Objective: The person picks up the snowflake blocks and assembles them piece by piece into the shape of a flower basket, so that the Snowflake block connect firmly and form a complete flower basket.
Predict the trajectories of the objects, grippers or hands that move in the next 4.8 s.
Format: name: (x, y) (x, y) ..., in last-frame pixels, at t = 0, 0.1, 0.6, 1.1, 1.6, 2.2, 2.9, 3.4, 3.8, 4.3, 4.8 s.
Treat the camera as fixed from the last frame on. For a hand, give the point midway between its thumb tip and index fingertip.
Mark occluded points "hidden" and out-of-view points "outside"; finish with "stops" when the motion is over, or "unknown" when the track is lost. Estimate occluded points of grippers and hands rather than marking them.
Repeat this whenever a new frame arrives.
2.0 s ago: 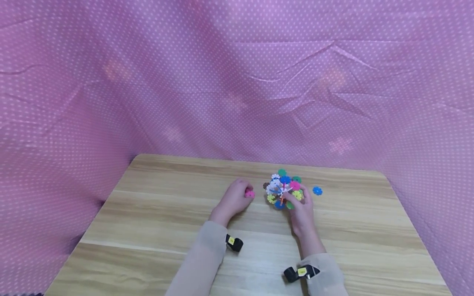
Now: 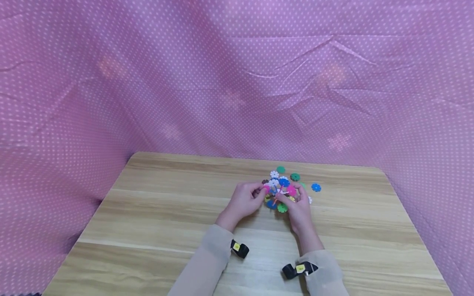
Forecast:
multicolored snowflake block basket: (281, 196) (281, 196) (281, 195) (290, 189) (290, 188) (286, 188) (285, 189) (284, 191) (284, 190) (283, 193) (282, 195)
pink snowflake block: (267, 189) (267, 189) (268, 188) (279, 181) (279, 179) (276, 180) (276, 180) (276, 179) (275, 180) stops
left hand: (263, 192) (264, 192) (265, 192) (257, 187) (263, 181) (257, 189) (258, 186) (265, 191) (265, 188) (265, 191) (265, 193)
right hand: (278, 189) (279, 189) (279, 188) (291, 184) (291, 184) (289, 181) (285, 183) (283, 184) (283, 184) (281, 185) (280, 186)

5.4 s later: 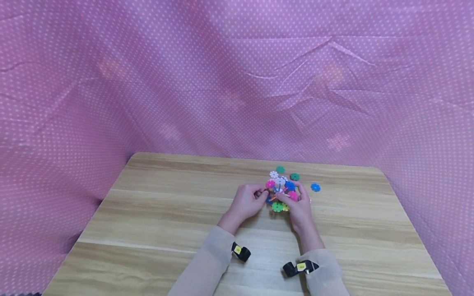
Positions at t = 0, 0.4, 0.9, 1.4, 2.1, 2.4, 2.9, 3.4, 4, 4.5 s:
multicolored snowflake block basket: (281, 196) (282, 194) (292, 189) (301, 186) (294, 187) (289, 189) (286, 190) stops
pink snowflake block: (270, 184) (271, 183) (284, 178) (295, 173) (292, 174) (289, 176) (285, 177) stops
brown snowflake block: (267, 191) (268, 189) (279, 186) (289, 179) (284, 178) (280, 180) (276, 181) (274, 182) stops
white snowflake block: hidden hidden hidden (281, 195) (265, 201) (262, 203) (262, 189) (267, 190) stops
left hand: (263, 196) (265, 193) (265, 190) (277, 193) (262, 200) (260, 202) (259, 187) (264, 188) (265, 190) (267, 193)
right hand: (278, 187) (280, 186) (295, 184) (303, 180) (295, 182) (289, 184) (285, 184) stops

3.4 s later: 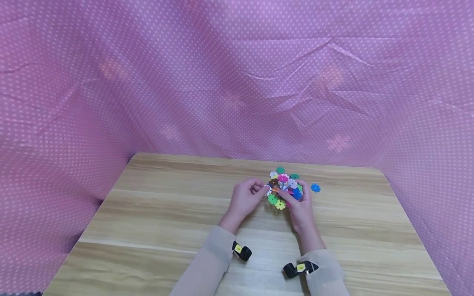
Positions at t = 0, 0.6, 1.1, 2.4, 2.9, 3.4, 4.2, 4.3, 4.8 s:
multicolored snowflake block basket: (284, 192) (285, 192) (284, 192) (258, 190) (240, 190) (221, 187) (218, 186) stops
pink snowflake block: (283, 178) (282, 178) (282, 178) (262, 177) (246, 176) (226, 174) (220, 172) stops
brown snowflake block: (274, 183) (273, 182) (272, 183) (253, 177) (237, 176) (217, 174) (212, 173) stops
white snowflake block: (267, 190) (269, 189) (269, 191) (247, 182) (230, 180) (211, 179) (206, 178) stops
left hand: (264, 188) (266, 190) (267, 193) (243, 184) (226, 181) (208, 179) (203, 179) stops
right hand: (283, 185) (283, 185) (282, 186) (264, 194) (246, 192) (239, 190) (312, 187) stops

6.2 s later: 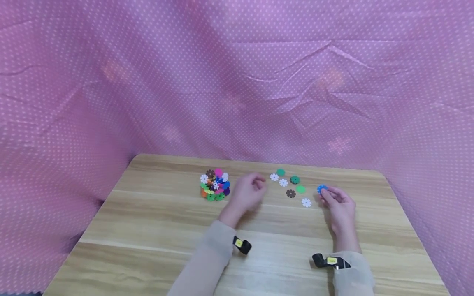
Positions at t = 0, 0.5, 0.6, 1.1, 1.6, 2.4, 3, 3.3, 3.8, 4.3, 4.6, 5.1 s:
blue snowflake block: (322, 189) (321, 188) (320, 188) (316, 189) (287, 190) (273, 194) (274, 196) (272, 196) (268, 193) stops
brown snowflake block: (290, 193) (291, 193) (291, 193) (284, 196) (267, 190) (265, 194) (267, 195) (266, 196) (260, 193) stops
left hand: (262, 183) (289, 190) (289, 192) (280, 198) (265, 191) (263, 195) (264, 196) (264, 197) (258, 194) stops
right hand: (319, 187) (318, 187) (317, 187) (313, 187) (285, 189) (273, 195) (273, 197) (272, 197) (277, 196) (302, 197) stops

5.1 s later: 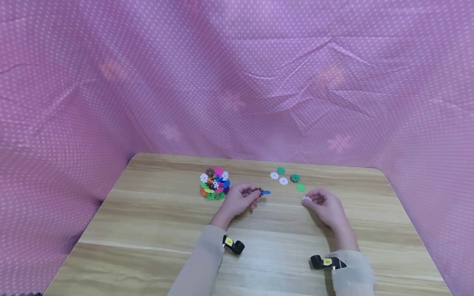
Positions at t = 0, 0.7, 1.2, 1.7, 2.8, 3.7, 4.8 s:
white snowflake block: (306, 200) (282, 187) (277, 187) (279, 193) stops
right hand: (301, 198) (280, 185) (275, 185) (277, 192) (276, 194) (299, 185) (294, 194)

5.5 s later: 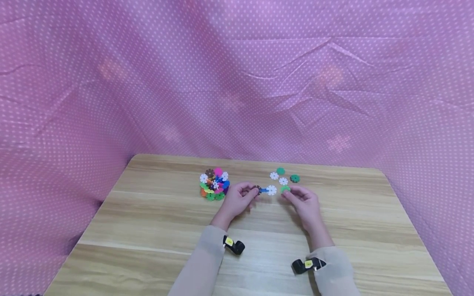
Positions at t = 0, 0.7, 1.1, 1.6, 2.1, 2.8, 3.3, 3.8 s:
blue snowflake block: (264, 190) (265, 190) (267, 194) (263, 199) (259, 195) (259, 198) (259, 200) (259, 203)
brown snowflake block: (257, 190) (259, 191) (263, 198) (259, 200) (256, 202) hidden hidden hidden
light green snowflake block: (285, 189) (280, 190) (279, 189) (275, 190) (276, 190) (274, 194) stops
right hand: (281, 190) (277, 191) (276, 191) (272, 191) (273, 192) (271, 195) stops

